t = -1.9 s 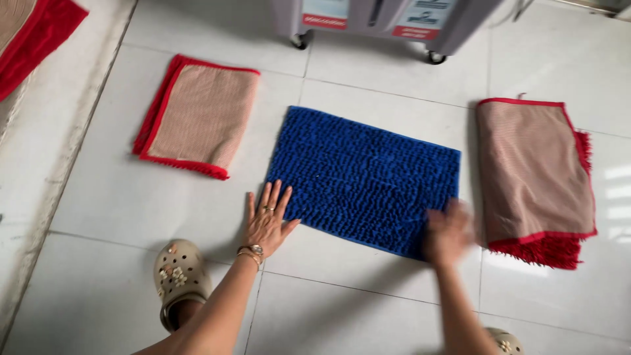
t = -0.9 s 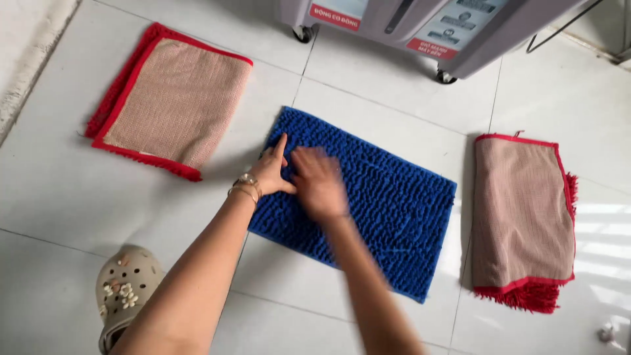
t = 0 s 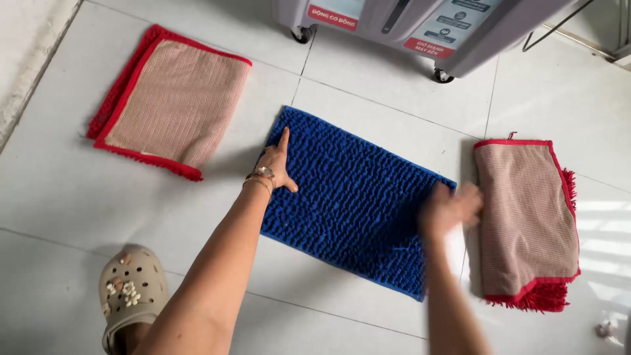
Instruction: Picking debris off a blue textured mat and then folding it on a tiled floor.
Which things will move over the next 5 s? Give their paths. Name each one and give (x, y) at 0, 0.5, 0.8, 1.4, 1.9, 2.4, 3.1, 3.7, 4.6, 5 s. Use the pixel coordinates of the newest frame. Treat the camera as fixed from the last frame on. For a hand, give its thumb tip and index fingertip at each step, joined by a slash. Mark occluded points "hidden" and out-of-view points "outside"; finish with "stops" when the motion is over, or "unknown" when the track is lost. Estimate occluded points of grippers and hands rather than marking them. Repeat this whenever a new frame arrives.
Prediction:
folded beige mat with red trim: (527, 223) (536, 229) (549, 225) (549, 225) (549, 225) (557, 226) (579, 238) (572, 239) stops
left hand: (295, 192)/(282, 127) (297, 189)/(284, 126) (424, 238)/(431, 202) (400, 201)/(407, 173) (311, 181)/(314, 131) (327, 212)/(323, 144) stops
right hand: (440, 185)/(464, 183) (446, 208)/(477, 212) (417, 215)/(431, 193) (419, 211)/(433, 192) (413, 196)/(437, 183) (456, 207)/(485, 202) (461, 209)/(492, 204) (451, 228)/(477, 223) (340, 221)/(356, 197) (399, 243)/(422, 229)

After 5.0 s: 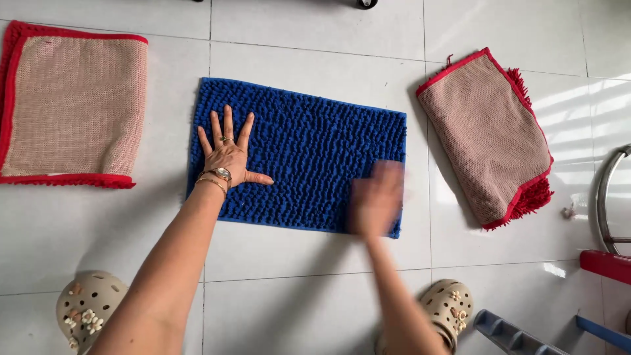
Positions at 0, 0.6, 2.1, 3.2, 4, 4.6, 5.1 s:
left hand: (273, 184)/(250, 113) (270, 185)/(248, 115) (200, 203)/(161, 189) (173, 210)/(173, 200) (185, 204)/(183, 203) (173, 197)/(170, 199) (329, 291)/(331, 292)
right hand: (355, 191)/(372, 171) (296, 189)/(303, 174) (333, 184)/(338, 161) stops

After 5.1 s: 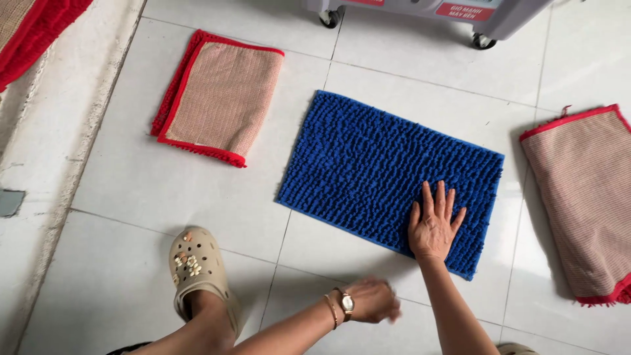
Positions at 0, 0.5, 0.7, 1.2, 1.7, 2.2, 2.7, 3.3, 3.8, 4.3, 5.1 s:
blue shaggy mat: (390, 181) (390, 181) (390, 181) (390, 181) (385, 182) (486, 93) (399, 183) stops
left hand: (387, 309)/(388, 311) (337, 134)/(326, 117) (391, 193)/(399, 161) (372, 146)/(371, 111) (320, 118)/(315, 98) (305, 39)/outside (267, 180)/(283, 175) (322, 141)/(326, 117) (352, 149)/(348, 115) (350, 150)/(346, 117) (346, 148)/(343, 118)
right hand: (415, 204)/(427, 183) (415, 204)/(427, 182) (414, 206)/(426, 184) (414, 204)/(427, 182) (480, 177)/(499, 176) outside (524, 256)/(515, 240) (396, 177)/(416, 149) (501, 186)/(537, 172) (426, 169)/(451, 140) (504, 244)/(529, 239)

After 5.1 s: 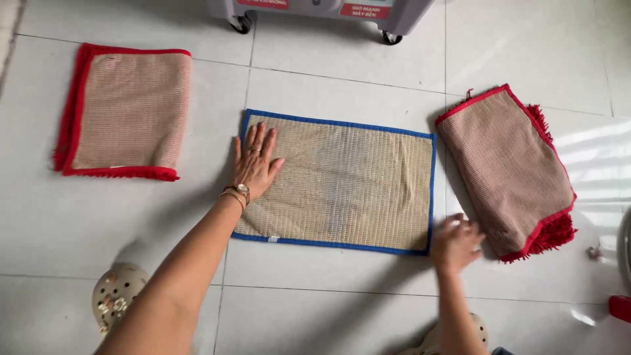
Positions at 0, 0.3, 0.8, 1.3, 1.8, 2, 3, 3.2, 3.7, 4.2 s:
blue shaggy mat: (335, 183) (327, 182) (352, 171) (343, 196) (332, 185) stops
left hand: (279, 157)/(271, 128) (255, 248)/(260, 223) (227, 156)/(231, 141) (206, 144)/(203, 121) (267, 159)/(263, 135) (274, 172)/(267, 137) (277, 167)/(268, 136) (278, 168)/(271, 136) (277, 166)/(269, 134) (334, 242)/(319, 225)
right hand: (436, 221)/(455, 212) (424, 220)/(432, 230) (509, 208)/(493, 179) (533, 169)/(523, 179) (371, 156)/(387, 144) (271, 182)/(278, 150) (409, 159)/(441, 150) (266, 202)/(275, 169) (311, 192)/(321, 169) (343, 139)/(349, 109)

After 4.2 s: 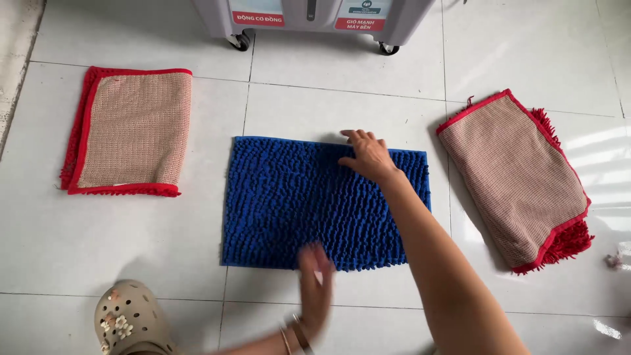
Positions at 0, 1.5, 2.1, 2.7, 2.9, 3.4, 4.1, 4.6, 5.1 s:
blue shaggy mat: (327, 204) (504, 85) (461, 74) (428, 173) (390, 172) (405, 163) (428, 216) (428, 110) (400, 135)
left hand: (331, 262)/(316, 245) outside outside (368, 115)/(368, 88) (337, 128)/(343, 98) (315, 81)/(325, 64) (606, 87)/outside (309, 50)/(301, 38) (257, 72)/(244, 62)
right hand: (339, 158)/(344, 130) outside outside (530, 112)/(536, 81) (509, 129)/(506, 108) (491, 161)/(475, 149) (558, 126)/(556, 60) (530, 161)/(536, 126) (535, 140)/(542, 145)

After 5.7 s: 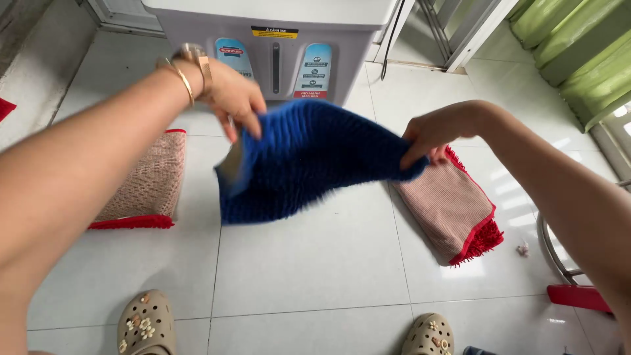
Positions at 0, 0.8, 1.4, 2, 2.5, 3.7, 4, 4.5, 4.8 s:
blue shaggy mat: (311, 156) (326, 150) (345, 196) (352, 163) (333, 144) (318, 176) (320, 159) (321, 159) (303, 161)
left hand: (259, 118)/(247, 114) (261, 140)/(258, 133) (274, 143)/(274, 145) (355, 130)/(356, 121) (241, 114)/(242, 107) (246, 164)/(238, 151) (246, 151)/(236, 144) (283, 130)/(277, 121) (243, 130)/(244, 127)
right hand: (408, 153)/(422, 153) (413, 152)/(423, 159) (401, 147)/(400, 154) (348, 114)/(354, 103) (409, 106)/(416, 90) (407, 150)/(407, 145) (405, 155)/(405, 161) (390, 132)/(396, 129) (390, 141)/(394, 139)

